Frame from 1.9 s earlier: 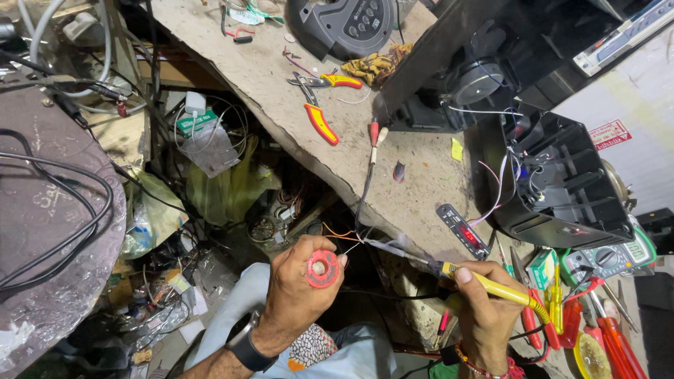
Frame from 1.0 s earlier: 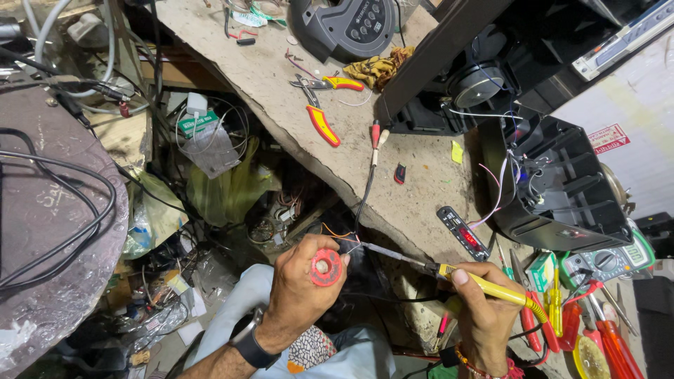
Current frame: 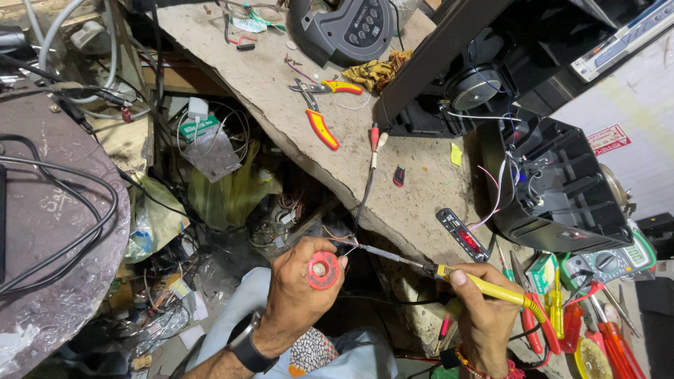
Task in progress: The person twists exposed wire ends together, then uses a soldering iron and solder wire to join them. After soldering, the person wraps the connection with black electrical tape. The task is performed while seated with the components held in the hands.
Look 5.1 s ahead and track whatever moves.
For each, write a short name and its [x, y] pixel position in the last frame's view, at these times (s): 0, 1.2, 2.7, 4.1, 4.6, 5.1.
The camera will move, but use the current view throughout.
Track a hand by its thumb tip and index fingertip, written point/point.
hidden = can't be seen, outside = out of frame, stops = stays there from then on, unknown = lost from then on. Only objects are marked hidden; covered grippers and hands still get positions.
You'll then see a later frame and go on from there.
red solder wire spool: [322, 271] [288, 259] hidden hidden [286, 80] [286, 80]
yellow soldering iron: [459, 276] [465, 281] outside outside stops
left hand: [346, 261]/[329, 249] [321, 246]/[299, 234] unknown
right hand: [457, 274]/[454, 270] [465, 280]/[461, 276] outside outside [610, 342]/[613, 334] outside

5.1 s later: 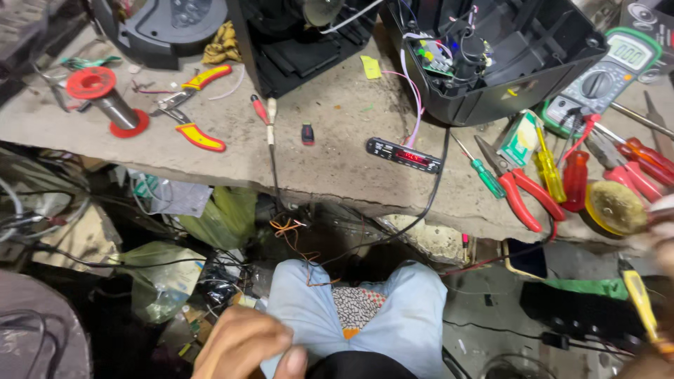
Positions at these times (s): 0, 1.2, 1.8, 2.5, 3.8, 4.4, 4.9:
black electrical tape roll: hidden [366, 289] [354, 289] [356, 282] [350, 191] [356, 180] [351, 204]
thin orange wire: [284, 227] [284, 227] [284, 227] [284, 227] [303, 221] [311, 220] [316, 220]
left hand: [286, 323]/[268, 313] [351, 315]/[341, 285] [335, 307]/[325, 299] [337, 301]/[329, 290] [284, 234]/[270, 207] [295, 236]/[286, 204] [300, 224]/[300, 201]
right hand: [614, 244]/[624, 226] [361, 316]/[357, 303] [347, 316]/[347, 301] [346, 307]/[350, 292] [306, 237]/[326, 208] [317, 227]/[333, 203] [318, 237]/[336, 226]

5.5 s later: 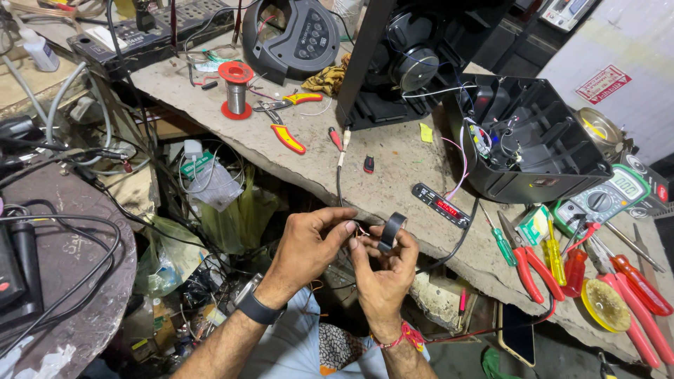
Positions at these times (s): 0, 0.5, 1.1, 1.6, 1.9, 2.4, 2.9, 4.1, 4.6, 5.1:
black electrical tape roll: [392, 232] [420, 230] [427, 228] [419, 220] [415, 212] [417, 205] [413, 212] [427, 235] [413, 220] [416, 231]
black cable with red and white RCA plugs: [338, 181] [352, 183] [355, 182] [357, 183] [356, 181] [354, 179] [354, 183] [352, 177] [354, 169] [349, 174]
thin orange wire: [360, 233] [376, 234] [368, 280] [379, 266] [376, 261] [366, 257] [368, 260] [373, 261] [391, 238] [380, 294]
left hand: [350, 226]/[350, 211] [365, 242]/[358, 206] [377, 245]/[378, 217] [370, 233]/[382, 204] [366, 229]/[381, 209] [372, 222]/[377, 211] [375, 230]/[377, 216] [383, 228]/[386, 218] [392, 209]/[392, 208] [379, 224]/[376, 217]
right hand: [356, 244]/[388, 227] [381, 246]/[409, 227] [391, 241]/[416, 226] [395, 238]/[410, 222] [390, 230]/[403, 217] [391, 226]/[406, 208] [388, 225]/[401, 214] [395, 237]/[411, 230] [361, 239]/[398, 211] [387, 234]/[413, 224]

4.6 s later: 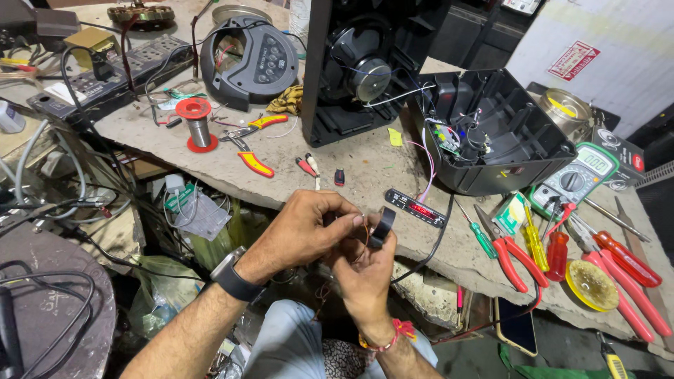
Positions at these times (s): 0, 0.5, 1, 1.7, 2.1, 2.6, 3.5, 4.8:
black electrical tape roll: [382, 227] [383, 238] [391, 238] [378, 231] [382, 226] [372, 235] [374, 219] [344, 264]
thin orange wire: [362, 248] [356, 307] [362, 290] [352, 288] [362, 292] [362, 294] [361, 284] [365, 239]
left hand: [355, 220]/[356, 219] [346, 237]/[343, 231] [349, 244]/[352, 226] [339, 233]/[348, 224] [340, 232]/[350, 222] [341, 237]/[342, 230] [334, 233]/[345, 221] [326, 242]/[343, 230]
right hand: [333, 254]/[368, 220] [357, 245]/[379, 233] [368, 239]/[379, 234] [363, 237]/[373, 225] [363, 236]/[371, 227] [378, 247]/[381, 239] [371, 233]/[373, 224] [338, 281]/[330, 275]

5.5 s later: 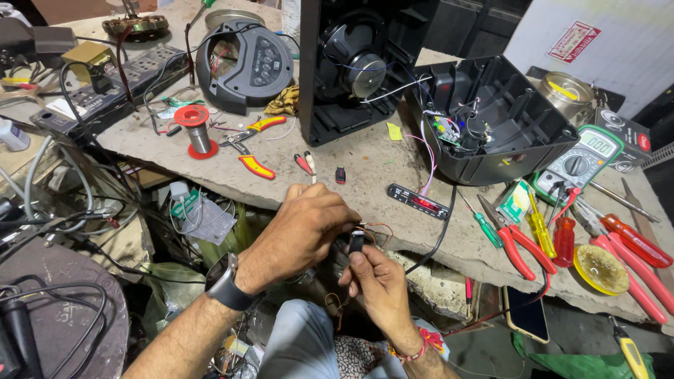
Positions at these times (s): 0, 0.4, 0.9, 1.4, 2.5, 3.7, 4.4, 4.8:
black electrical tape roll: [356, 245] [357, 235] [358, 237] [368, 227] [355, 212] [352, 192] [351, 226] [341, 247]
black cable with red and white RCA plugs: [314, 181] [313, 179] [314, 185] [317, 190] [304, 185] [301, 167] [302, 182] [295, 186]
thin orange wire: [381, 228] [385, 220] [389, 223] [393, 229] [378, 224] [356, 258] [375, 219] [358, 224]
left hand: [342, 232]/[356, 220] [338, 225]/[352, 217] [349, 240]/[356, 223] [357, 232]/[356, 227] [340, 217]/[344, 203] [344, 212]/[347, 183] [336, 214]/[349, 204] [342, 228]/[337, 225]
right hand: [355, 256]/[344, 259] [352, 248]/[350, 240] [356, 249]/[353, 240] [364, 244]/[364, 229] [375, 247]/[385, 231] [363, 193]/[378, 179] [350, 244]/[356, 230] [348, 247]/[348, 240]

